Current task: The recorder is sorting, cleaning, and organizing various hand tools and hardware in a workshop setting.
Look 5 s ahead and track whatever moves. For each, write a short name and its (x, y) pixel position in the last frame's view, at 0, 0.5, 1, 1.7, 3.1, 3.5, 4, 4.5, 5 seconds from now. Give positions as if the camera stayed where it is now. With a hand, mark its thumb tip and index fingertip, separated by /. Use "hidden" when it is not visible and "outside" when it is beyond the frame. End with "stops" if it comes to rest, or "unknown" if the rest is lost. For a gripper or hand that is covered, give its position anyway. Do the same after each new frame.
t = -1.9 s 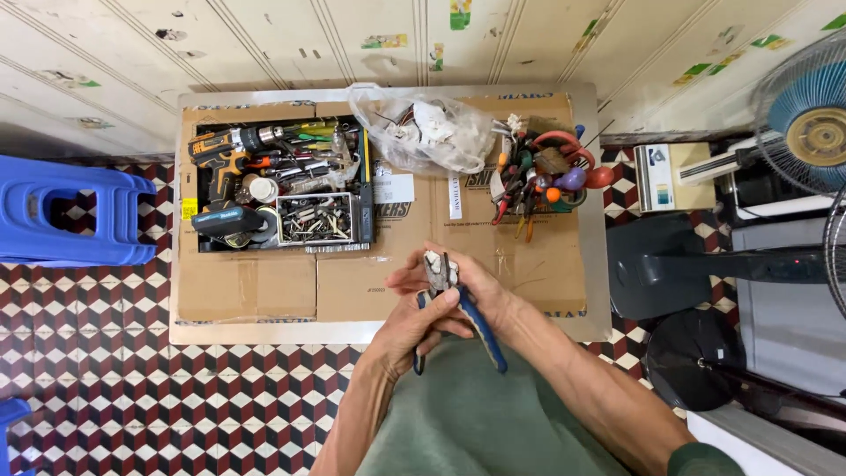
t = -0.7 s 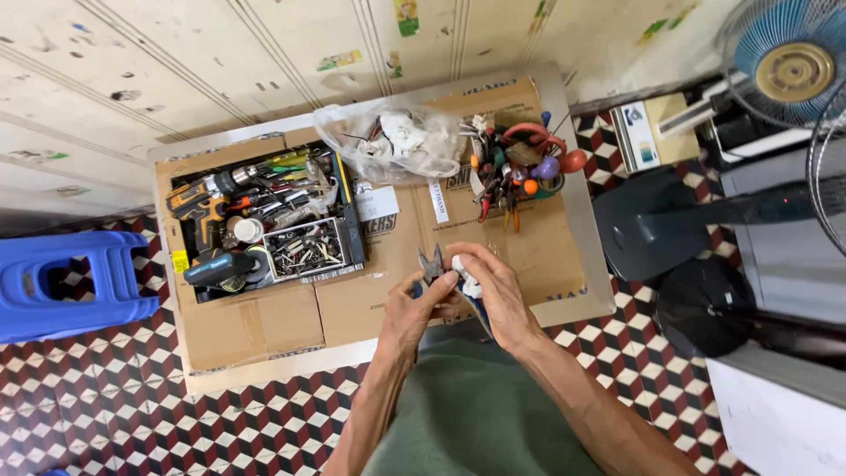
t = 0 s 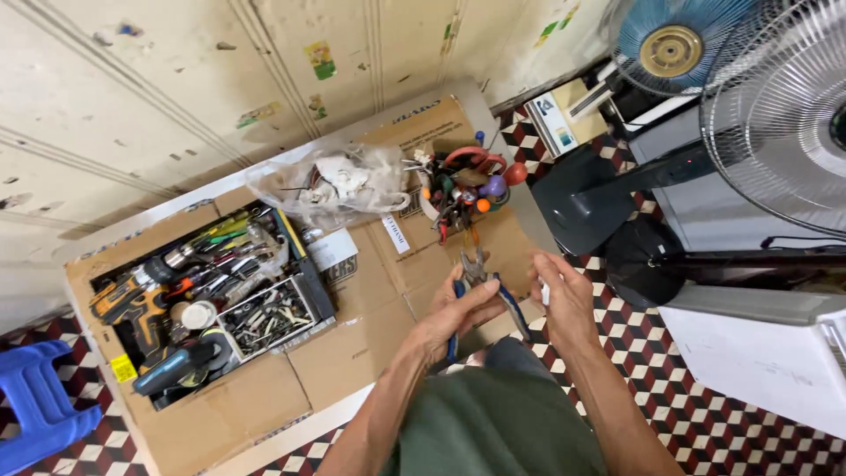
blue-handled pliers: (477, 287) (435, 261) (414, 207) (425, 211) (378, 213) (386, 192) (384, 182) (410, 195) (412, 198)
small white tissue wad: (545, 294) (568, 222) hidden hidden hidden hidden hidden hidden hidden
white cup full of hand tools: (463, 188) (463, 188) (468, 171) (464, 173) (438, 177) (428, 175) (425, 172) (426, 169) (426, 164)
left hand: (492, 284)/(488, 259) (439, 244)/(440, 242) (424, 198)/(416, 186) (435, 197)/(424, 179) (393, 205)/(379, 197) (399, 187)/(390, 175) (396, 179)/(385, 167) (414, 195)/(420, 188) (418, 201)/(418, 190)
right hand: (540, 260)/(528, 253) (560, 201)/(544, 209) (516, 160)/(496, 156) (502, 152)/(480, 140) (471, 174)/(455, 172) (455, 180)/(437, 177) (450, 178)/(435, 174) stops

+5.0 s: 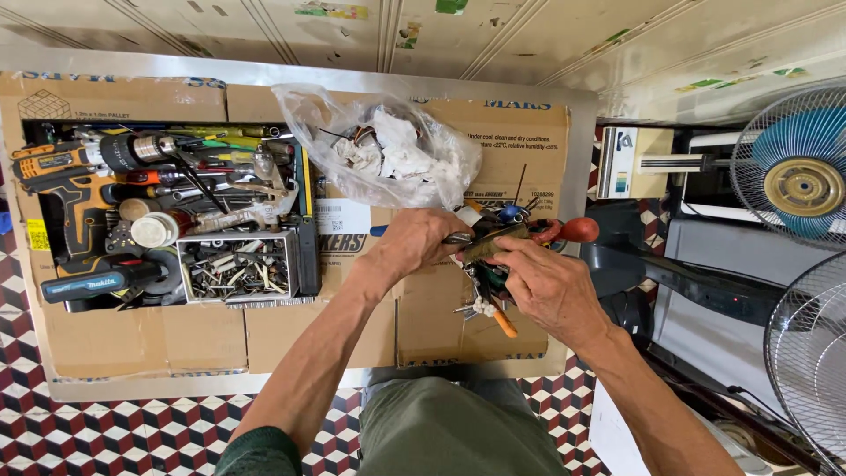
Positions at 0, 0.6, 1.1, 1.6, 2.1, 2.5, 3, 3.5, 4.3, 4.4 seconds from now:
blue-handled pliers: (455, 239) (447, 240) (456, 327) (514, 361) (526, 328) (532, 316) (529, 329) (518, 326) (498, 338) (494, 333)
small white tissue wad: hidden (626, 276) (578, 274) (572, 271) (571, 322) (615, 318) (644, 309) (616, 307) (575, 305) (579, 304)
white cup full of hand tools: (500, 246) (498, 252) (511, 240) (522, 234) (541, 258) (525, 252) (525, 252) (529, 260) stops
left hand: (460, 248)/(466, 234) (456, 247)/(464, 229) (467, 309)/(465, 298) (524, 351)/(501, 324) (530, 317)/(482, 309) (540, 315)/(507, 294) (541, 326)/(504, 304) (527, 321)/(516, 313) (511, 319)/(489, 312) (509, 313)/(489, 311)
right hand: (516, 268)/(503, 259) (593, 257)/(578, 241) (572, 261)/(566, 247) (560, 269)/(550, 255) (554, 313)/(539, 295) (600, 312)/(584, 303) (629, 299)/(615, 290) (581, 285)/(580, 280) (551, 317)/(558, 283) (556, 320)/(558, 286)

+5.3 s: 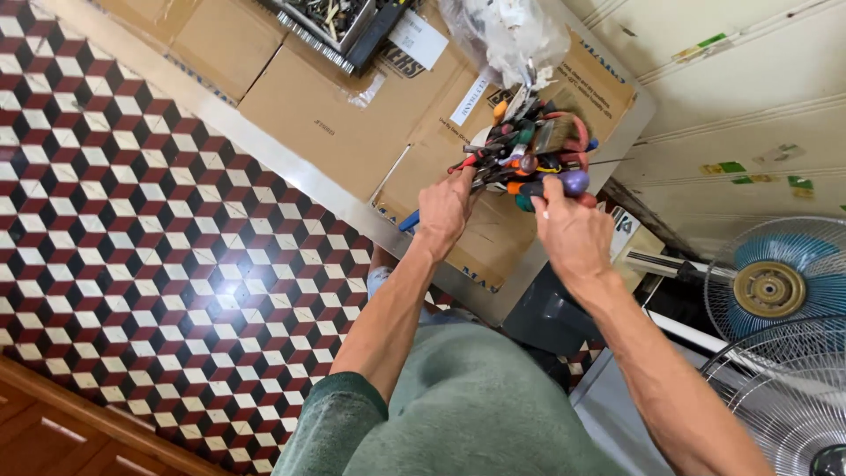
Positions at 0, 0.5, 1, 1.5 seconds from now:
blue-handled pliers: (452, 194) (471, 184) (459, 218) (504, 211)
small white tissue wad: (545, 213) (548, 212) (549, 215) (568, 223)
white cup full of hand tools: (526, 145) (538, 152) (537, 156) (550, 167)
left hand: (478, 193)/(469, 176) (488, 191)/(467, 174) (475, 217)/(476, 197) (510, 211)/(502, 184)
right hand: (536, 200)/(554, 185) (540, 199)/(560, 189) (538, 207)/(558, 193) (557, 206)/(583, 205)

